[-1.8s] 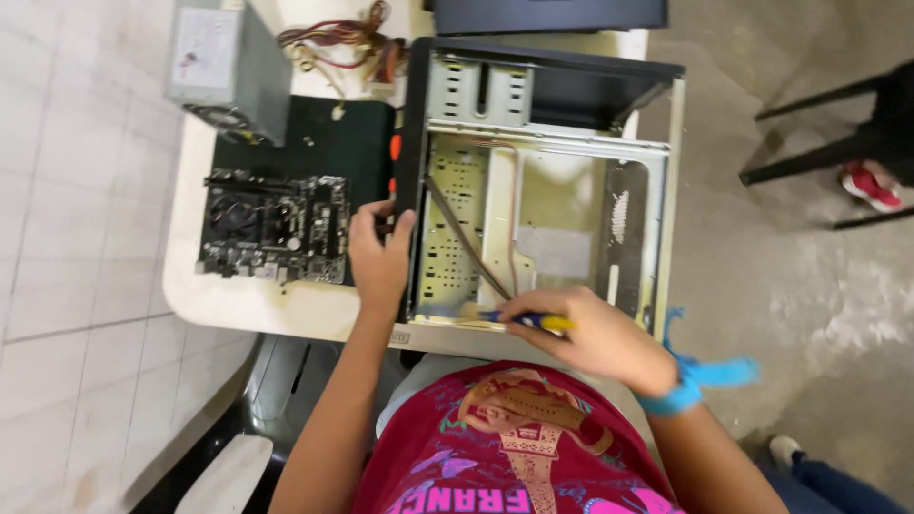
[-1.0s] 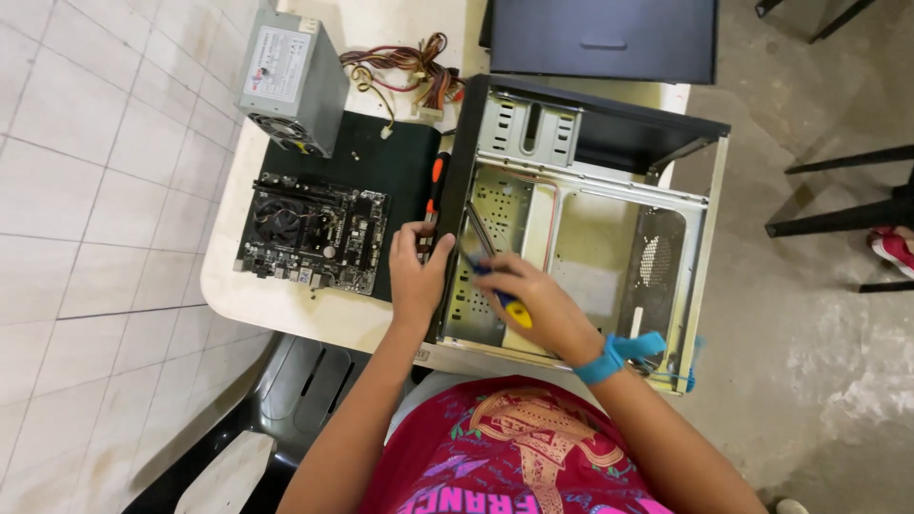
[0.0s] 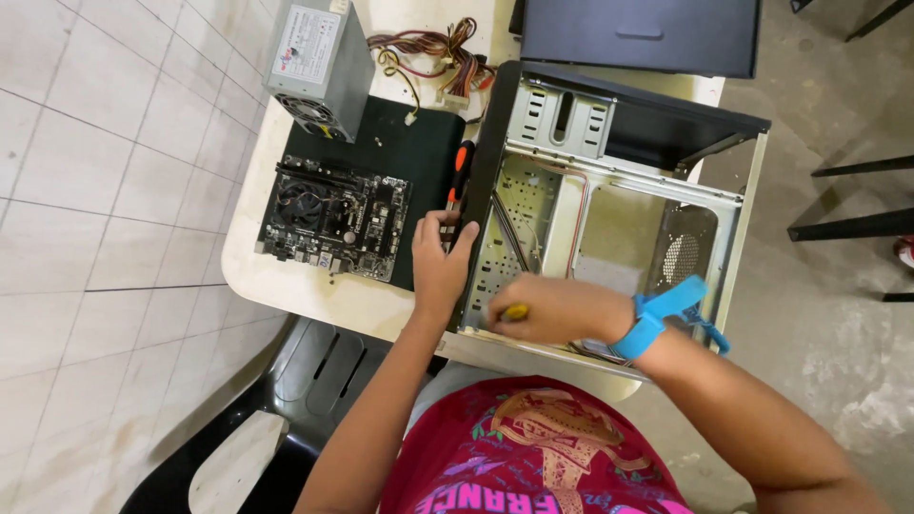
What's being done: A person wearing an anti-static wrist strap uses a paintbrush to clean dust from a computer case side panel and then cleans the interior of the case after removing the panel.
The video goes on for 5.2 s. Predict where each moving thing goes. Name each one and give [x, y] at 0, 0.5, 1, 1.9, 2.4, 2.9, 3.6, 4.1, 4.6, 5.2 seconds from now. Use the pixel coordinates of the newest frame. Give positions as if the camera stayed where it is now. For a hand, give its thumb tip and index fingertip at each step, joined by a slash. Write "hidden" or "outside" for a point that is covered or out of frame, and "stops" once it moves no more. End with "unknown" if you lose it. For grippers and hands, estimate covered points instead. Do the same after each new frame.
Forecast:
paintbrush with blue and yellow handle: [507, 314] [515, 245] [550, 270] [648, 257] [620, 277] [714, 191] [705, 234] [670, 178] [648, 135] [613, 130]
left hand: [472, 223]/[457, 220] [469, 221]/[456, 220] [442, 215]/[457, 219] [445, 217]/[456, 236] [460, 220]/[457, 254] [570, 192]/[582, 177] [588, 174]/[582, 173] [546, 175]/[549, 164] [546, 162]/[547, 171] [531, 145]/[545, 137]
right hand: [500, 318]/[488, 322] [509, 256]/[491, 247] [527, 277]/[520, 274] [619, 260]/[626, 243] [605, 286]/[586, 282] [680, 188]/[681, 175] [676, 229]/[685, 212] [651, 186]/[656, 172] [633, 147]/[634, 136] [592, 148]/[590, 134]

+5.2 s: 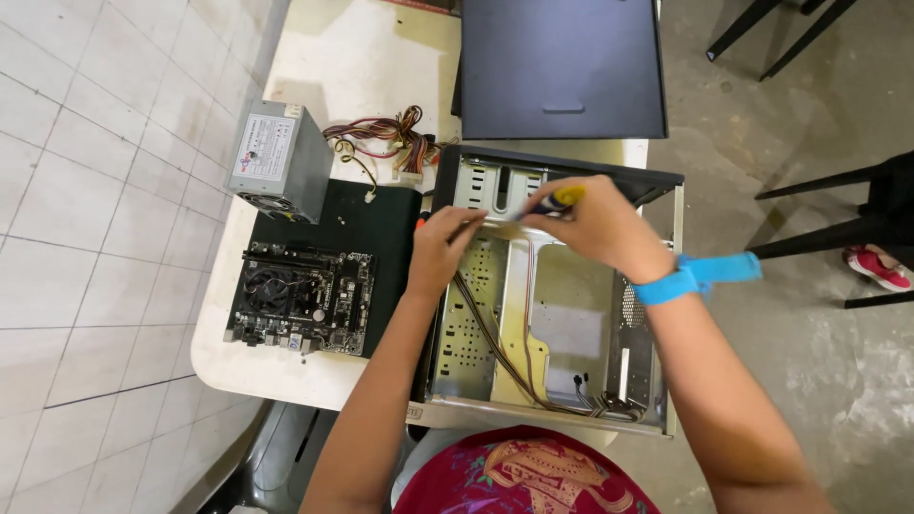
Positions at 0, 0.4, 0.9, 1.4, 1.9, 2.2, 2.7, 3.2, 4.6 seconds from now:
paintbrush with blue and yellow handle: [540, 208] [586, 231] [698, 250] [564, 266] [571, 292] [578, 317] [560, 379] [559, 283] [573, 408]
left hand: [476, 220]/[486, 214] [494, 227]/[477, 234] [485, 219]/[483, 239] [485, 215]/[479, 232] [480, 215]/[473, 234] [487, 221]/[477, 236] [487, 222]/[478, 237] [486, 222]/[475, 239] [498, 347]/[499, 335]
right hand: [524, 225]/[520, 214] [580, 245]/[571, 232] [681, 254]/[677, 247] [559, 269]/[551, 257] [554, 296]/[544, 286] [561, 321]/[550, 314] [546, 382]/[533, 372] [549, 290]/[537, 281] [560, 417]/[550, 408]

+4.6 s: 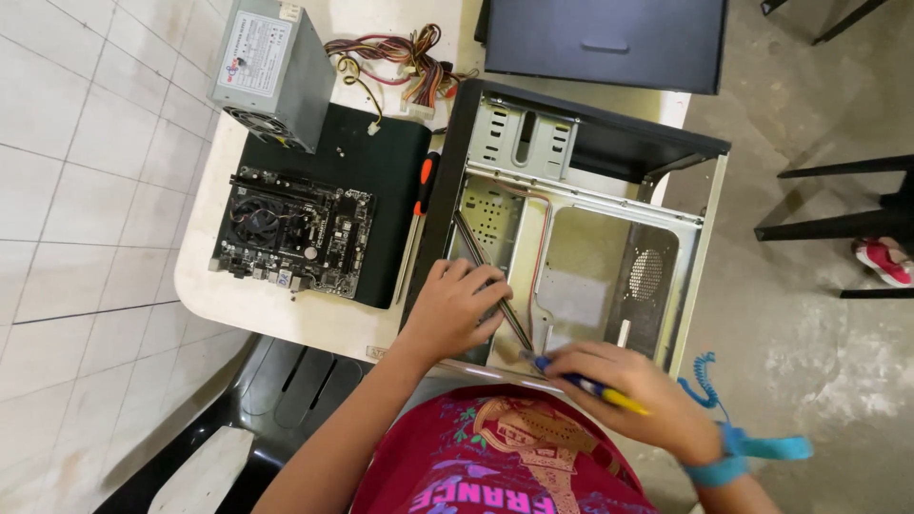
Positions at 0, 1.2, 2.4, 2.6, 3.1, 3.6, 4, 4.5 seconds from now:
paintbrush with blue and yellow handle: [577, 381] [593, 397] [573, 359] [573, 362] [566, 359] [570, 355] [569, 357] [564, 375]
left hand: [501, 307]/[504, 295] [507, 380]/[515, 338] [508, 365]/[502, 347] [495, 369]/[494, 354] [483, 370]/[488, 351] [484, 372]/[495, 348] [484, 369]/[497, 346] [495, 349]/[490, 330]
right hand: [563, 388]/[552, 378] [556, 399]/[557, 362] [532, 366]/[542, 348] [529, 368]/[540, 350] [512, 363]/[534, 350] [503, 364]/[527, 345] [504, 367]/[525, 350] [518, 373]/[519, 365]

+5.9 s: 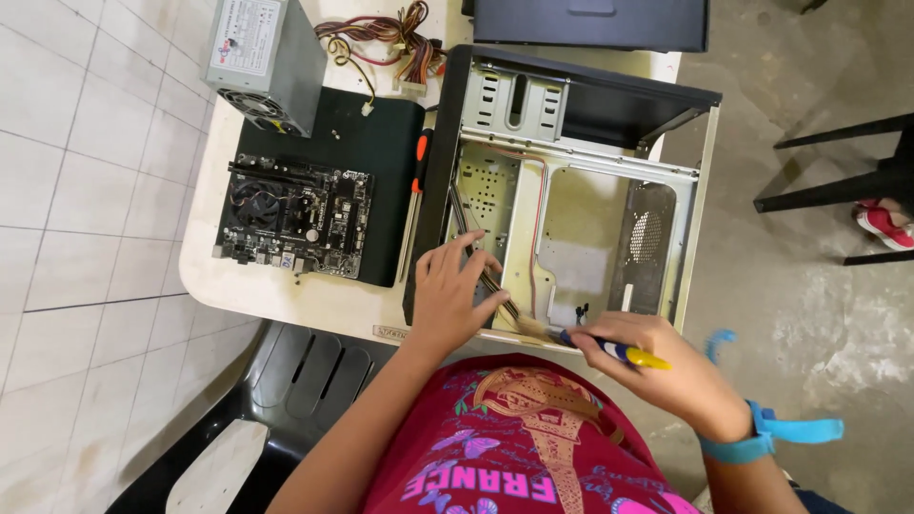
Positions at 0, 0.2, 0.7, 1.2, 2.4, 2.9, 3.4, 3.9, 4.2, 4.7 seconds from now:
paintbrush with blue and yellow handle: [593, 344] [576, 342] [592, 356] [664, 360] [551, 292] [515, 244] [492, 172] [496, 175] [503, 179] [491, 180]
bundle of thin front-panel wires: [504, 301] [504, 301] [504, 301] [504, 301] [500, 297] [500, 291] [490, 288] [492, 292] stops
left hand: [509, 292]/[493, 274] [503, 291]/[490, 275] [507, 293]/[490, 273] [514, 296]/[486, 271] [480, 273]/[477, 259] [468, 262]/[480, 259] [483, 263]/[469, 244] stops
right hand: [571, 345]/[567, 343] [564, 345]/[557, 338] [569, 354]/[563, 351] [638, 361]/[631, 359] [540, 306]/[534, 313] [503, 253]/[493, 247] [475, 179]/[473, 173] [479, 178]/[478, 176] [485, 182]/[488, 192] [478, 181]/[484, 204]

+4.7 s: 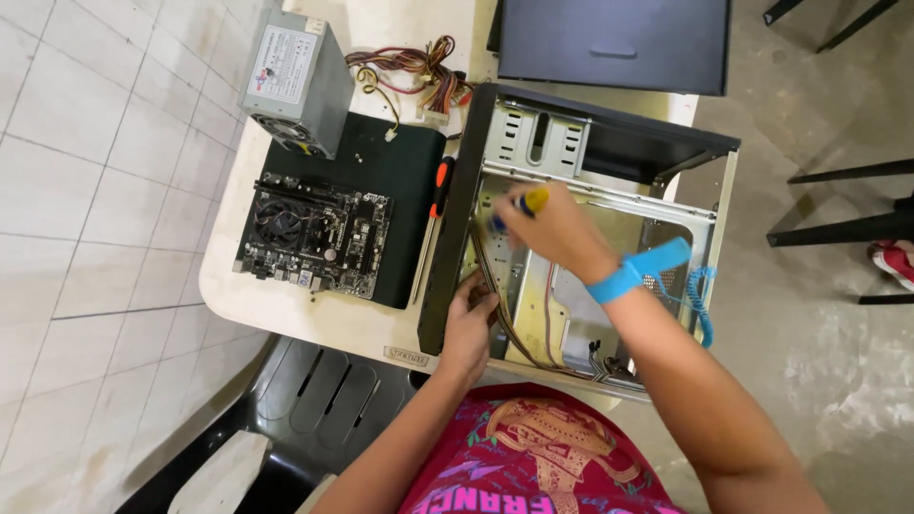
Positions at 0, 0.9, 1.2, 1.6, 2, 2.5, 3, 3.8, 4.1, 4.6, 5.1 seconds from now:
paintbrush with blue and yellow handle: [511, 213] [516, 292] [589, 294] [555, 238] [551, 235] [538, 194] [537, 217] [557, 248] [561, 272] [555, 251] [549, 251]
left hand: [493, 295]/[481, 272] [497, 290]/[484, 262] [498, 284]/[477, 259] [497, 296]/[485, 266] [493, 296]/[483, 272] [493, 297]/[481, 268] [498, 297]/[482, 267] [492, 301]/[481, 274] [488, 299]/[475, 271] [487, 299]/[478, 272] [493, 298]/[463, 252]
right hand: [498, 214]/[503, 236] [496, 294]/[497, 298] [565, 284]/[555, 290] [540, 226]/[532, 229] [535, 225]/[530, 240] [511, 188]/[511, 201] [534, 203]/[529, 214] [544, 235]/[539, 252] [548, 254]/[541, 275] [536, 245]/[531, 260] [537, 242]/[529, 253]

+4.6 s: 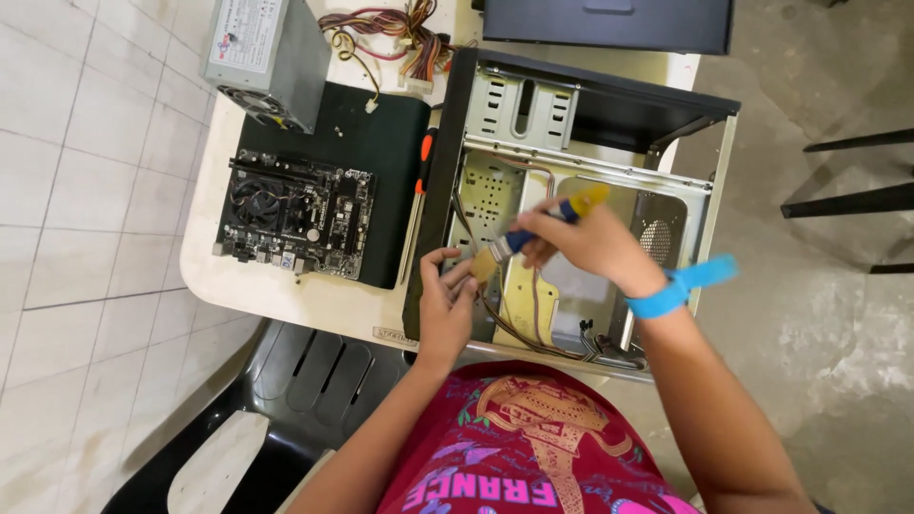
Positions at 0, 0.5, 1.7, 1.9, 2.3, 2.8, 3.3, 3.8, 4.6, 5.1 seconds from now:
paintbrush with blue and yellow handle: [538, 230] [534, 230] [604, 295] [601, 306] [639, 346] [739, 370] [597, 353] [618, 306] [699, 334] [710, 335]
bundle of thin front-panel wires: [491, 313] [492, 314] [501, 319] [498, 321] [504, 328] [510, 337] [514, 340] [521, 324] [555, 346] [555, 341]
left hand: [472, 281]/[461, 253] [477, 280]/[445, 232] [489, 304]/[487, 251] [485, 305]/[486, 255] [515, 325]/[516, 290] [528, 347]/[520, 338] [521, 341]/[516, 334] [533, 340]/[521, 317] [589, 360]/[590, 350] [610, 372]/[606, 353]
right hand: [518, 224]/[515, 239] [521, 221]/[513, 232] [588, 284]/[578, 299] [590, 297]/[579, 313] [632, 343]/[622, 345] [710, 366]/[692, 346] [580, 367]/[580, 351] [598, 318]/[605, 313] [663, 344]/[705, 340] [697, 360]/[713, 350]

